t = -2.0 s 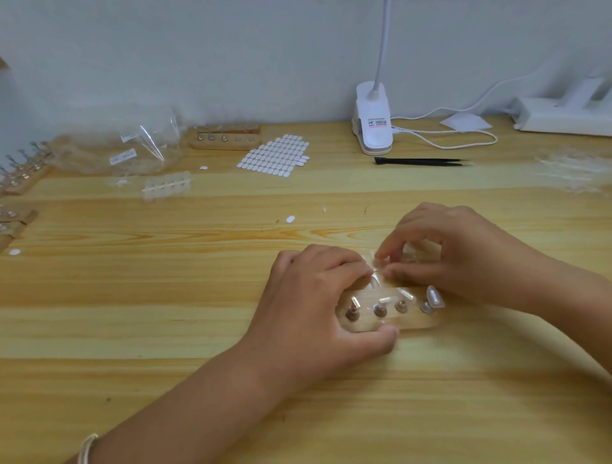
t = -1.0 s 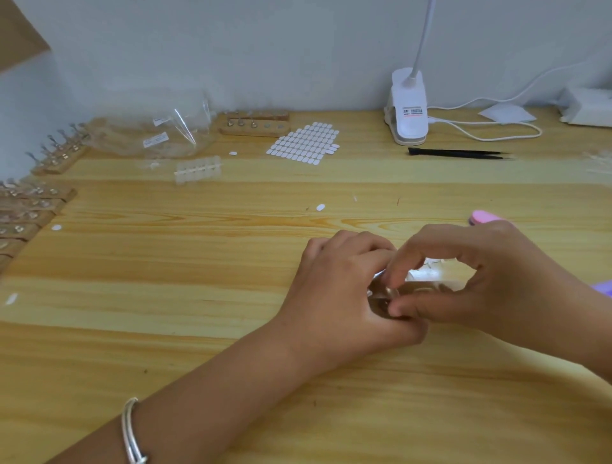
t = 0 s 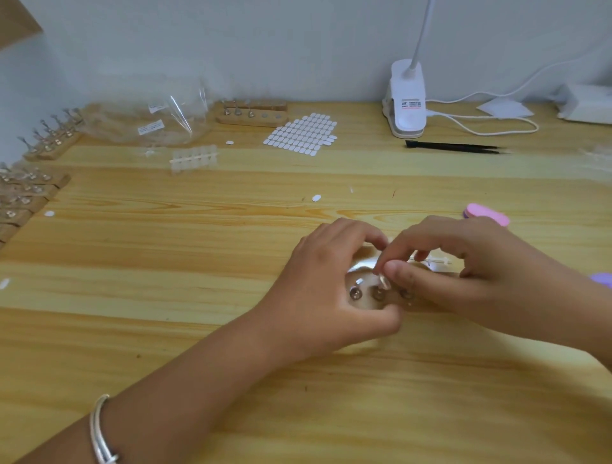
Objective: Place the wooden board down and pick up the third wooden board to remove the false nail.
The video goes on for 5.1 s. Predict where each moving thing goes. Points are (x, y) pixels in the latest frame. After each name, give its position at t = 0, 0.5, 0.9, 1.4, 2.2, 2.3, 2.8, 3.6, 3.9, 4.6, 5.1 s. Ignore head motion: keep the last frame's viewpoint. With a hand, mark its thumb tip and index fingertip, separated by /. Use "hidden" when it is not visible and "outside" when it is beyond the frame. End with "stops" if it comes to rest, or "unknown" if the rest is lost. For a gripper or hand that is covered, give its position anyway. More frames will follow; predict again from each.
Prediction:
plastic strip of clear false nails: (433, 259) (433, 259) (433, 259) (433, 259) (433, 259) (433, 259) (428, 252) (419, 242) (412, 242) (412, 238) (414, 245)
left hand: (400, 310)/(395, 251) (388, 295)/(384, 287) (388, 297)/(386, 290) (389, 295)/(384, 292) (393, 297)/(386, 288) (394, 297)/(387, 290) (390, 297)/(386, 291) (391, 296)/(395, 249) (391, 295)/(393, 249) (387, 294)/(387, 255) (372, 311)/(398, 246)
right hand: (383, 274)/(380, 286) (379, 274)/(388, 286) (384, 273)/(387, 287) (380, 276)/(383, 286) (384, 299)/(381, 298) (382, 300)/(382, 299) (381, 292)/(379, 290) (391, 271)/(385, 245) (389, 265)/(384, 250) (389, 257)/(396, 247) (376, 274)/(384, 263)

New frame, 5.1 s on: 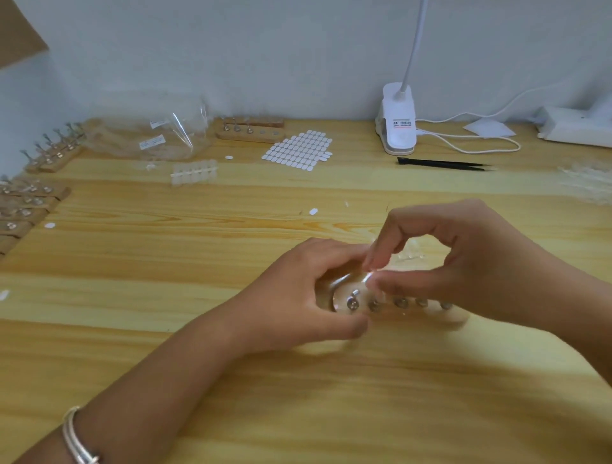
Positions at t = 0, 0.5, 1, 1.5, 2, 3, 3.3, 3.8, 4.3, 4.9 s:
clear false nail with metal stand: (368, 275) (342, 302) (349, 298) (352, 295) (355, 296) stops
left hand: (368, 321)/(392, 258) (362, 321)/(370, 293) (359, 323)/(375, 289) (353, 315)/(353, 286) (361, 299)/(360, 295) (368, 300)/(353, 305) (372, 303)/(357, 305) (359, 305)/(352, 308) (362, 303)/(353, 305) (358, 305)/(357, 302)
right hand: (372, 285)/(379, 274) (346, 315)/(355, 301) (348, 318)/(350, 306) (359, 307)/(352, 303) (359, 300)/(349, 303) (349, 282)/(337, 287) (351, 284)/(339, 290) (370, 302)/(360, 301) (357, 283)/(351, 274) (482, 247)/(474, 223)

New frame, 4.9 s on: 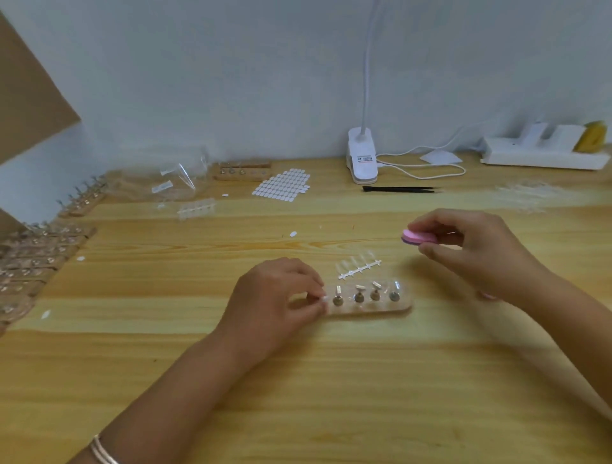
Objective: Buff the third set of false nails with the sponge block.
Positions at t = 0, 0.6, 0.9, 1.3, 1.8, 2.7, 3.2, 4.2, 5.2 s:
pink and purple sponge buffer block: (420, 237) (379, 294) (380, 290) (379, 293) (377, 294) (382, 304) (398, 293) (390, 305) (374, 325)
clear false nail with metal stand: (323, 297) (362, 289) (367, 302) (367, 303) (367, 306) (371, 302) stops
left hand: (324, 302)/(322, 299) (362, 299)/(365, 294) (366, 308)/(370, 305) (367, 309)/(370, 307) (368, 311)/(370, 307) (374, 312)/(370, 309) (372, 313)/(371, 308) (374, 316)/(375, 311) (365, 298)/(381, 319)
right hand: (421, 252)/(409, 233) (402, 291)/(376, 276) (401, 290)/(380, 276) (397, 295)/(379, 282) (396, 298)/(380, 283) (397, 300)/(386, 288) (406, 292)/(399, 282) (402, 297)/(393, 284) (392, 313)/(374, 302)

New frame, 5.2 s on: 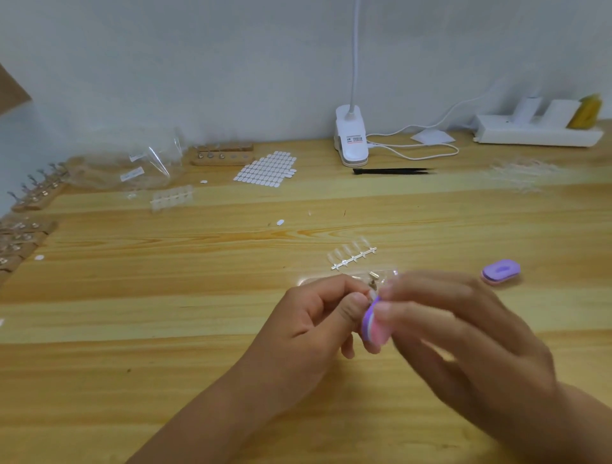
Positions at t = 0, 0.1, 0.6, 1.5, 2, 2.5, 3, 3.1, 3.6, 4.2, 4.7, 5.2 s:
pink and purple sponge buffer block: (377, 322) (382, 309) (388, 304) (382, 304) (393, 293) (376, 311) (385, 308) (380, 315) (389, 302) (375, 317) (393, 288) (376, 315)
left hand: (365, 292)/(383, 314) (362, 292)/(380, 315) (367, 295)/(383, 318) (366, 294)/(384, 311) (368, 297)/(383, 318) (372, 298)/(384, 321) (375, 298)/(388, 323) (379, 299)/(393, 319) (369, 300)/(381, 323) (366, 297)/(379, 307) stops
right hand: (395, 308)/(376, 298) (402, 299)/(381, 291) (404, 292)/(390, 281) (398, 298)/(383, 287) (408, 290)/(399, 275) (394, 303)/(385, 292) (401, 300)/(393, 283) (405, 306)/(388, 284) (412, 297)/(400, 275) (409, 304)/(383, 280) (414, 285)/(390, 277) (408, 302)/(382, 285)

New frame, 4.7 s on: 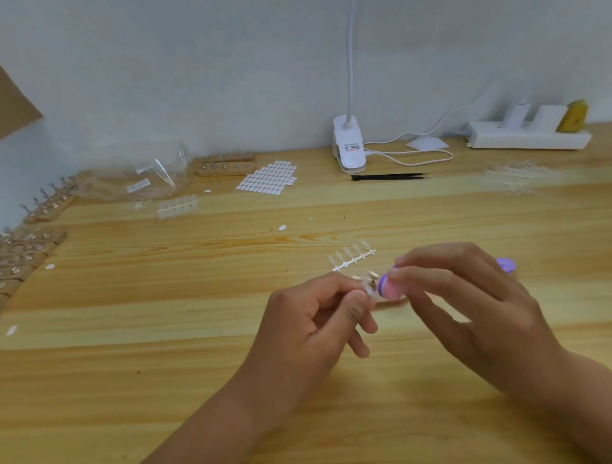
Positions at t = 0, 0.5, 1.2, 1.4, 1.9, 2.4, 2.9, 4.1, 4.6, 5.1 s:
pink and purple sponge buffer block: (392, 285) (376, 311) (390, 292) (379, 313) (392, 286) (391, 275) (380, 309) (398, 286) (382, 307) (370, 307)
clear false nail with metal stand: (371, 292) (372, 294) (373, 297) (373, 297) (373, 295) (371, 292) hidden (373, 304) stops
left hand: (363, 292)/(374, 308) (364, 294)/(376, 305) (368, 294)/(378, 318) (375, 298)/(385, 321) (365, 292)/(377, 316) (362, 293)/(376, 306) (370, 294)/(386, 315) (368, 304)/(372, 336) (371, 303)/(375, 340) (366, 297)/(374, 295)
right hand: (412, 282)/(389, 274) (406, 298)/(381, 281) (415, 285)/(395, 272) (405, 299)/(376, 283) (410, 281)/(398, 264) (418, 274)/(396, 252) (401, 295)/(383, 288) (421, 277)/(395, 270) (413, 292)/(380, 285) (406, 295)/(379, 278)

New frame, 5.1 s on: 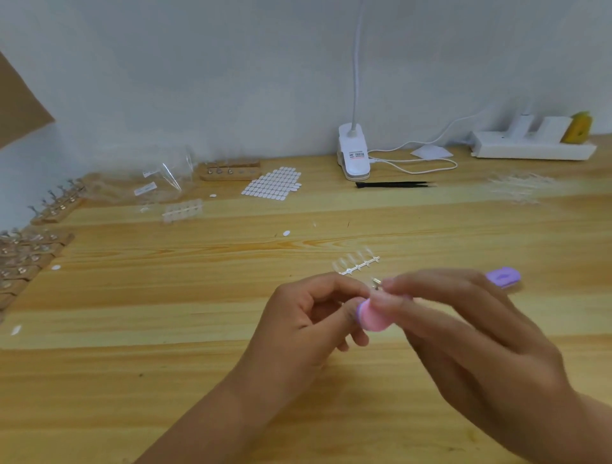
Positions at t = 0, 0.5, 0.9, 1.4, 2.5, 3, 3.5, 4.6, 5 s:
pink and purple sponge buffer block: (375, 314) (393, 281) (372, 302) (391, 280) (379, 319) (407, 278) (396, 289) (418, 262) (387, 298)
clear false nail with metal stand: (376, 309) (375, 308) (370, 303) (365, 296) hidden (304, 258) (320, 292) (314, 295) hidden
clear false nail with metal stand: (338, 291) (338, 291) (338, 291) (338, 291) (338, 291) (338, 291) (338, 291) (341, 286) (370, 294)
left hand: (370, 304)/(378, 303) (371, 315)/(379, 309) (378, 307)/(377, 297) (364, 305)/(366, 299) (377, 306)/(378, 304) (307, 263)/(313, 262) (326, 294)/(330, 293) (344, 286)/(346, 279) (373, 303)/(379, 272)
right hand: (411, 303)/(384, 285) (429, 284)/(396, 261) (405, 297)/(379, 277) (419, 284)/(393, 266) (401, 306)/(385, 296) (422, 277)/(405, 267) (414, 288)/(394, 274) (420, 277)/(415, 259) (396, 304)/(388, 281)

